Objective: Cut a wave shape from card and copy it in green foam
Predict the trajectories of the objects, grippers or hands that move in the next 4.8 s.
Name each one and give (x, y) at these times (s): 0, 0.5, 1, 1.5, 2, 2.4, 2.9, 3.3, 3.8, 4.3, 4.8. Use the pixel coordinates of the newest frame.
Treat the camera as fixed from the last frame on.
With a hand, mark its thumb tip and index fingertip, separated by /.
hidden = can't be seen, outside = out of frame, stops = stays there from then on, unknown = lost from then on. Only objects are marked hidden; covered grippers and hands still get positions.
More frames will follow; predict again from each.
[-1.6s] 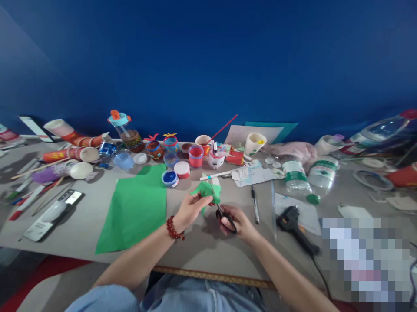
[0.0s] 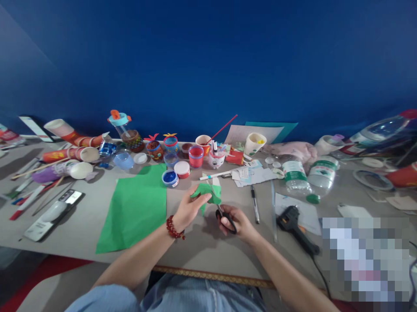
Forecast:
black-handled scissors: (220, 211) (220, 211) (220, 211) (220, 211) (220, 210) (219, 210) (232, 199) (239, 199) (245, 197) (248, 198) (231, 204)
small green foam piece: (208, 192) (208, 193) (208, 193) (208, 193) (208, 193) (208, 193) (208, 195) (211, 199) (217, 207) (223, 219) (221, 201)
left hand: (211, 195)/(211, 193) (210, 195)/(210, 193) (211, 196)/(211, 195) (211, 196)/(212, 195) (211, 195)/(211, 195) (212, 195)/(212, 195) (212, 196)/(210, 197) (216, 200)/(214, 201) (217, 205)/(214, 208) (222, 213)/(216, 215) (216, 201)/(212, 202)
right hand: (222, 220)/(223, 222) (221, 219)/(224, 221) (222, 220)/(224, 222) (221, 219)/(223, 222) (220, 218)/(223, 222) (218, 217)/(222, 222) (225, 211)/(225, 208) (225, 209)/(229, 201) (232, 208)/(235, 200) (234, 209)/(236, 200) (231, 212)/(229, 210)

